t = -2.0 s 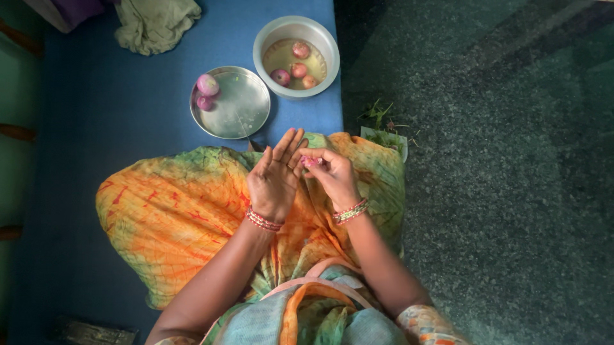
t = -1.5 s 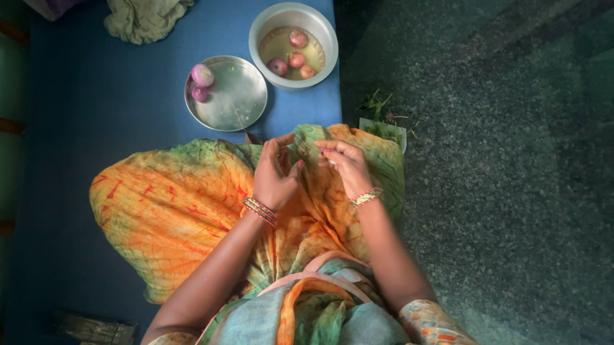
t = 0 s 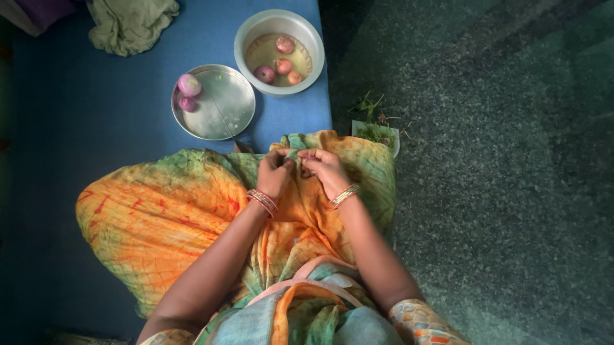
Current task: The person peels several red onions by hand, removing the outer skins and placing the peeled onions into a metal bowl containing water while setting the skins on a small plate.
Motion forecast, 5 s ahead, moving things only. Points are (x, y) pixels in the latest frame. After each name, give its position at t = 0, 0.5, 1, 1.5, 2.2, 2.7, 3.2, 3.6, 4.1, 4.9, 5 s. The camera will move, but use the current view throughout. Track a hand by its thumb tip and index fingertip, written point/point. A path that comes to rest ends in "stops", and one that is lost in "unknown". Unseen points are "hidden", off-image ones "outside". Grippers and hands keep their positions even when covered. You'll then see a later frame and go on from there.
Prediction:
small red onion: (283, 66) (283, 66) (283, 66) (283, 66) (283, 66) (283, 66) (270, 53) (259, 42) (238, 40) (237, 53) (232, 44)
bunch of onion skins: hidden (330, 151) (371, 141) (402, 107) (410, 124) (410, 124) hidden hidden hidden hidden hidden
left hand: (292, 159)/(294, 153) (281, 157)/(280, 148) (327, 156)/(323, 129) (329, 146)/(331, 126) (340, 144)/(340, 131) (285, 158)/(278, 161) (284, 179)/(281, 167) (288, 174)/(285, 173) (293, 180)/(296, 161) (295, 157)/(283, 147) (283, 150)/(275, 138)
right hand: (305, 162)/(300, 157) (321, 154)/(318, 147) (329, 155)/(327, 147) (381, 116)/(379, 109) (413, 133)/(414, 132) (389, 132)/(412, 104) (281, 80)/(283, 69) (285, 73)/(280, 54) (278, 61)/(273, 39) (279, 59)/(277, 41) (276, 57)/(277, 34)

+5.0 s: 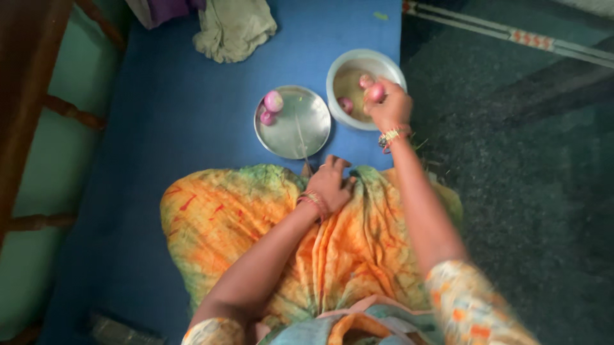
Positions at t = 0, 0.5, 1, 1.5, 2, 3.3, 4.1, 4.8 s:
small red onion: (376, 93) (379, 85) (298, 130) (293, 122) (293, 117) (309, 124) (314, 127) (289, 124)
left hand: (354, 180)/(346, 167) (264, 115)/(266, 115) (308, 144)/(306, 137) (301, 134)/(300, 134) (300, 130)/(299, 129) (289, 131)/(297, 139) (290, 138)/(297, 133) (308, 136)/(303, 131)
right hand: (367, 96)/(375, 77) (378, 91)/(394, 69) (307, 150)/(311, 126) (309, 141)/(313, 121) (309, 135)/(311, 116) (332, 137)/(332, 117) (337, 129)/(326, 130) (310, 136)/(311, 121)

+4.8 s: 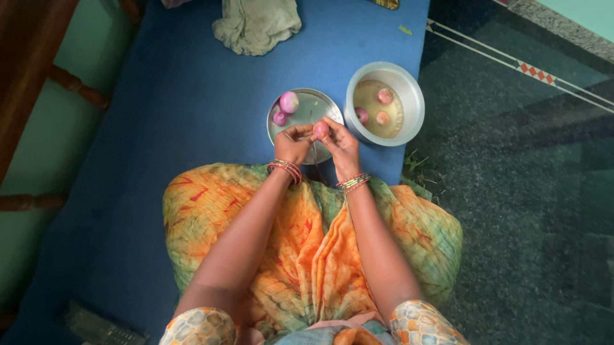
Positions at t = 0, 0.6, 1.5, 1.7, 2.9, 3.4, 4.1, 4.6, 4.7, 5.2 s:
small red onion: (320, 129) (320, 139) (323, 124) (332, 135) (359, 158) (350, 163) (364, 163) (359, 177) (358, 179) (359, 185)
left hand: (318, 133)/(312, 128) (318, 139)/(311, 138) (311, 144)/(310, 143) (301, 136)/(309, 140) (326, 157)/(334, 157) (335, 162)/(334, 164) (332, 158)/(336, 160) (345, 175)/(346, 174) (342, 176)/(344, 176) (344, 182)/(345, 183)
right hand: (322, 135)/(324, 118) (321, 140)/(323, 128) (327, 130)/(330, 112) (336, 144)/(339, 118) (350, 167)/(366, 140) (344, 172)/(350, 158) (356, 173)/(371, 150) (348, 187)/(362, 172) (347, 190)/(358, 175) (346, 191)/(365, 181)

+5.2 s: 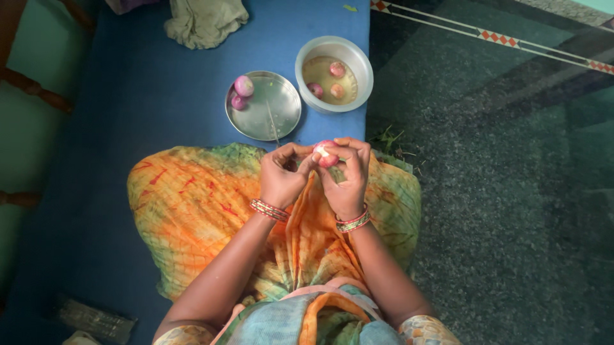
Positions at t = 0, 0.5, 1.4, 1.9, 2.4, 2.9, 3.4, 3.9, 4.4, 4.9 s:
small red onion: (326, 154) (329, 157) (329, 160) (329, 158) (336, 160) (342, 158) (341, 159) (331, 157) (327, 166) (334, 162)
left hand: (314, 155)/(315, 156) (314, 155)/(307, 157) (320, 166)/(314, 161) (314, 162)/(315, 163) (320, 160)/(314, 166) (306, 163)/(302, 170) (299, 169)/(298, 170) (310, 165)/(312, 170) (322, 176)/(322, 174) (313, 166)/(313, 166)
right hand: (315, 161)/(327, 147) (317, 168)/(330, 154) (326, 172)/(332, 141) (335, 170)/(337, 140) (328, 172)/(342, 149) (360, 163)/(345, 145) (358, 154)/(340, 153) (328, 173)/(334, 140) (326, 179)/(330, 152) (333, 172)/(341, 150)

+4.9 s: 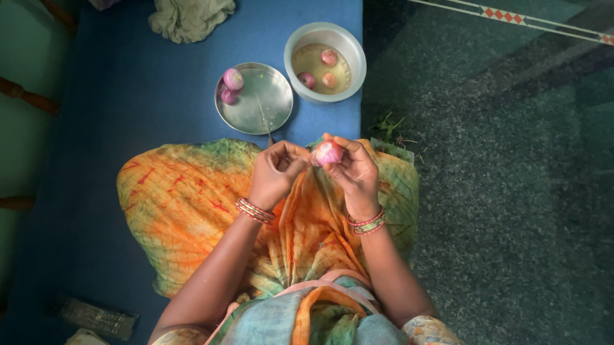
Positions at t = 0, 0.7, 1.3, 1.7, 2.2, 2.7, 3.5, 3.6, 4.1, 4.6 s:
small red onion: (328, 153) (320, 160) (324, 159) (323, 165) (335, 155) (328, 152) (325, 164) (328, 163) (327, 154) (325, 157)
left hand: (307, 158)/(307, 159) (287, 142)/(287, 147) (315, 158)/(310, 157) (287, 139)/(292, 142) (287, 139)/(287, 162) (320, 159)/(311, 150) (295, 143)/(294, 147) (289, 147)/(288, 152) (315, 160)/(314, 149) (307, 161)/(313, 153)
right hand: (326, 165)/(335, 141) (334, 163)/(319, 143) (320, 167)/(325, 145) (332, 173)/(320, 148) (356, 146)/(323, 141) (349, 148)/(328, 136) (339, 161)/(318, 146) (344, 159)/(321, 143) (341, 154)/(323, 135) (337, 158)/(321, 142)

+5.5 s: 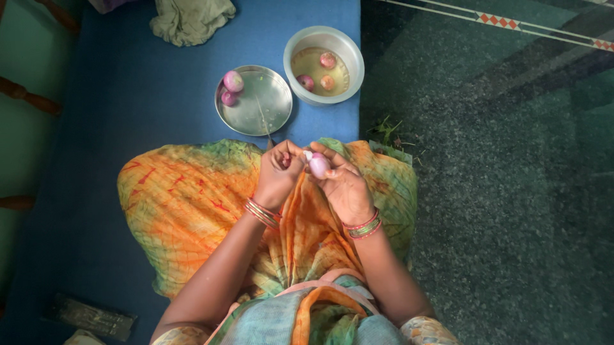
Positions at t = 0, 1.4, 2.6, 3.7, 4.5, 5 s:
small red onion: (319, 165) (322, 165) (319, 158) (332, 152) (331, 154) hidden
left hand: (308, 152)/(305, 158) (311, 168)/(307, 167) (285, 147)/(286, 161) (297, 171)/(293, 166) (275, 148)/(273, 152) (286, 148)/(296, 150)
right hand: (327, 171)/(314, 146) (319, 171)/(317, 155) (338, 158)/(319, 143) (349, 149)/(337, 147) (346, 152)/(331, 144) (309, 170)/(308, 165)

